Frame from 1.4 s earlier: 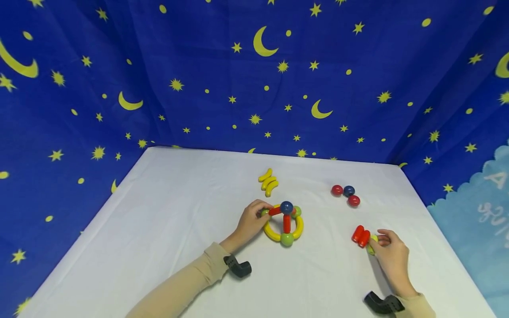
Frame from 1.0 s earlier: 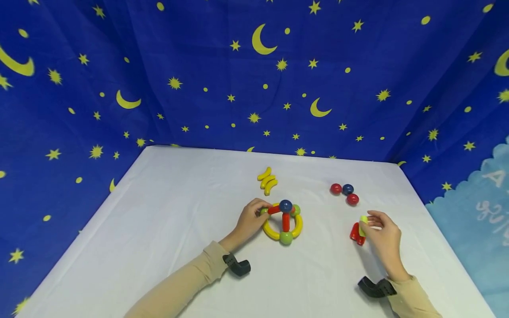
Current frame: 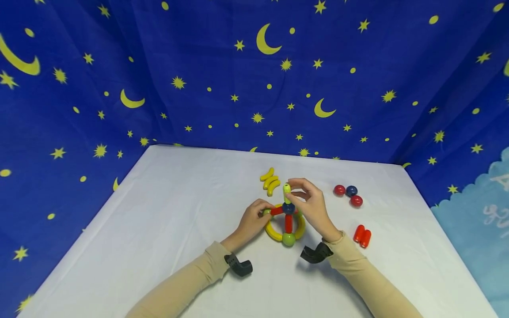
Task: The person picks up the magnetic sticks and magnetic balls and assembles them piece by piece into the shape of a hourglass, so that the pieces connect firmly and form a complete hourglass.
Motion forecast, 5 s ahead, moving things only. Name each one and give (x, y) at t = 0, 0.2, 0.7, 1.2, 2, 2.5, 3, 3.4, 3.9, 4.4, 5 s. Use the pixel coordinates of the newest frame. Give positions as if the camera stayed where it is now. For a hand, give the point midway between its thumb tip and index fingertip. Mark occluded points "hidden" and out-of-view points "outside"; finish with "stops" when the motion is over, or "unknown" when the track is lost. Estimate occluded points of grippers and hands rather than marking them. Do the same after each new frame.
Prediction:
red magnetic stick: (366, 238) (366, 238) (366, 238) (366, 240) (340, 211) (298, 196) stops
red magnetic ball: (356, 201) (356, 201) (356, 201) (356, 201) (356, 201) (356, 201) (356, 201) (356, 201) (357, 200) (341, 183) (278, 179)
right hand: (284, 188) (286, 188) (332, 198) (364, 226) (338, 203) (297, 189) (310, 183) (343, 187) (354, 198) (338, 181) (276, 176)

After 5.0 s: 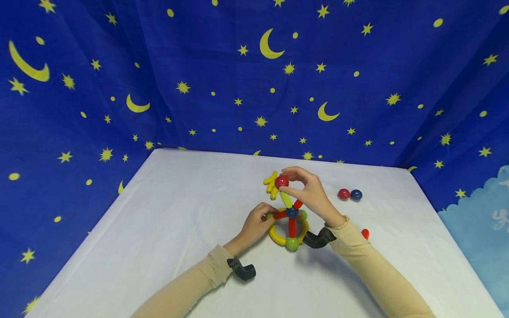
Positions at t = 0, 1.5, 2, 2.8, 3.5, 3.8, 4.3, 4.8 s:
blue magnetic ball: (356, 195) (356, 195) (351, 184) (312, 187) (308, 188) stops
left hand: (275, 216) (274, 191) stops
right hand: (280, 180) (354, 190) (348, 182) (309, 187) (306, 188) (311, 181) (287, 181) (275, 190)

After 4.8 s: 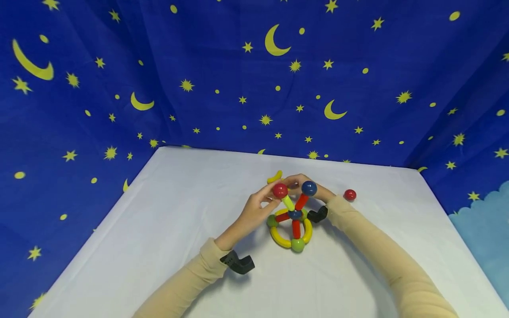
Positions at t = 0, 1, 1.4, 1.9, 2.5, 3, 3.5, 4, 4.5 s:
red magnetic stick: (374, 246) (374, 246) (374, 246) (374, 246) (374, 246) (374, 246) (371, 242) (355, 230) (315, 207)
yellow curved magnetic stick: hidden (295, 168) (292, 177) (293, 180) (287, 180) stops
right hand: (280, 190) (299, 170) (296, 177) (297, 178) (288, 175) (323, 174) (372, 228) (352, 221) (313, 203)

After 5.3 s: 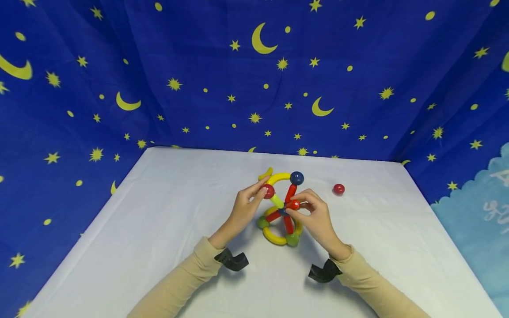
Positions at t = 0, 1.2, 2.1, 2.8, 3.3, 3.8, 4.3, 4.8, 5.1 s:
red magnetic ball: (338, 189) (339, 189) (311, 190) (297, 204) stops
yellow curved magnetic stick: (266, 174) (266, 174) (266, 174) (266, 174) (266, 174) (266, 174) (263, 175) (289, 183) (303, 188)
right hand: (287, 205) (333, 188) (306, 190) (305, 189) (294, 173) (272, 178) (270, 181) unknown

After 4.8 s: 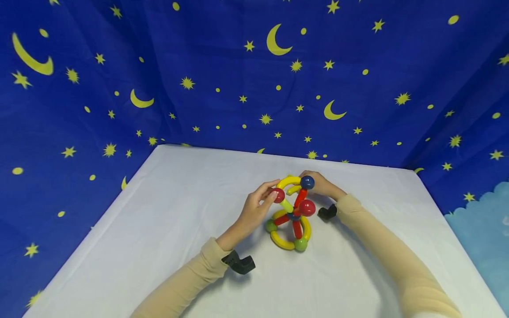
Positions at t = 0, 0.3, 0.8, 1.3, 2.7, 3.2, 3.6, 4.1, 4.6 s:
light green magnetic stick: (287, 206) (287, 206) (287, 206) (287, 206) (287, 206) (287, 206) (288, 210) (295, 218) (307, 227)
red magnetic stick: (301, 196) (301, 196) (301, 196) (301, 196) (301, 196) (301, 196) (300, 199) (304, 204) (310, 210)
red magnetic stick: (297, 212) (297, 212) (297, 212) (297, 212) (297, 212) (297, 212) (301, 216) (309, 221) (321, 226)
red magnetic ball: (278, 195) (277, 195) (278, 195) (278, 195) (278, 195) (278, 196) (279, 201) (285, 211) (298, 222)
red magnetic ball: (307, 208) (307, 208) (307, 208) (307, 208) (307, 208) (307, 208) (312, 214) (323, 219) (337, 223)
yellow curved magnetic stick: (289, 180) (289, 180) (289, 180) (289, 180) (289, 180) (289, 180) (287, 183) (289, 191) (294, 201)
yellow curved magnetic stick: (298, 187) (313, 192) (326, 202) (327, 194) (319, 194) (319, 194) (319, 195) (323, 197) (330, 199)
yellow curved magnetic stick: hidden (314, 200) (321, 211) (321, 211) (321, 211) (323, 213) (324, 219) (342, 235) (337, 249)
magnetic cone assembly with yellow ring, green balls and red sticks: (290, 231) (290, 231) (290, 231) (290, 231) (290, 231) (290, 231) (291, 234) (298, 239) (306, 246)
left hand: (277, 188) (277, 187) (277, 187) (276, 187) (276, 188) (276, 187) (277, 189) (286, 198) (301, 213)

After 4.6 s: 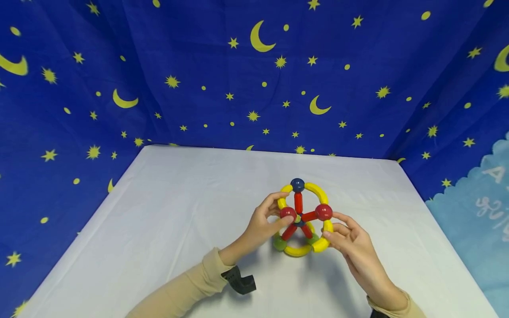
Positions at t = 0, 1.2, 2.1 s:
yellow curved magnetic stick: (325, 238) (316, 223) (312, 226)
left hand: (290, 205) (284, 200) (283, 195)
right hand: (325, 222) (330, 196) (323, 197)

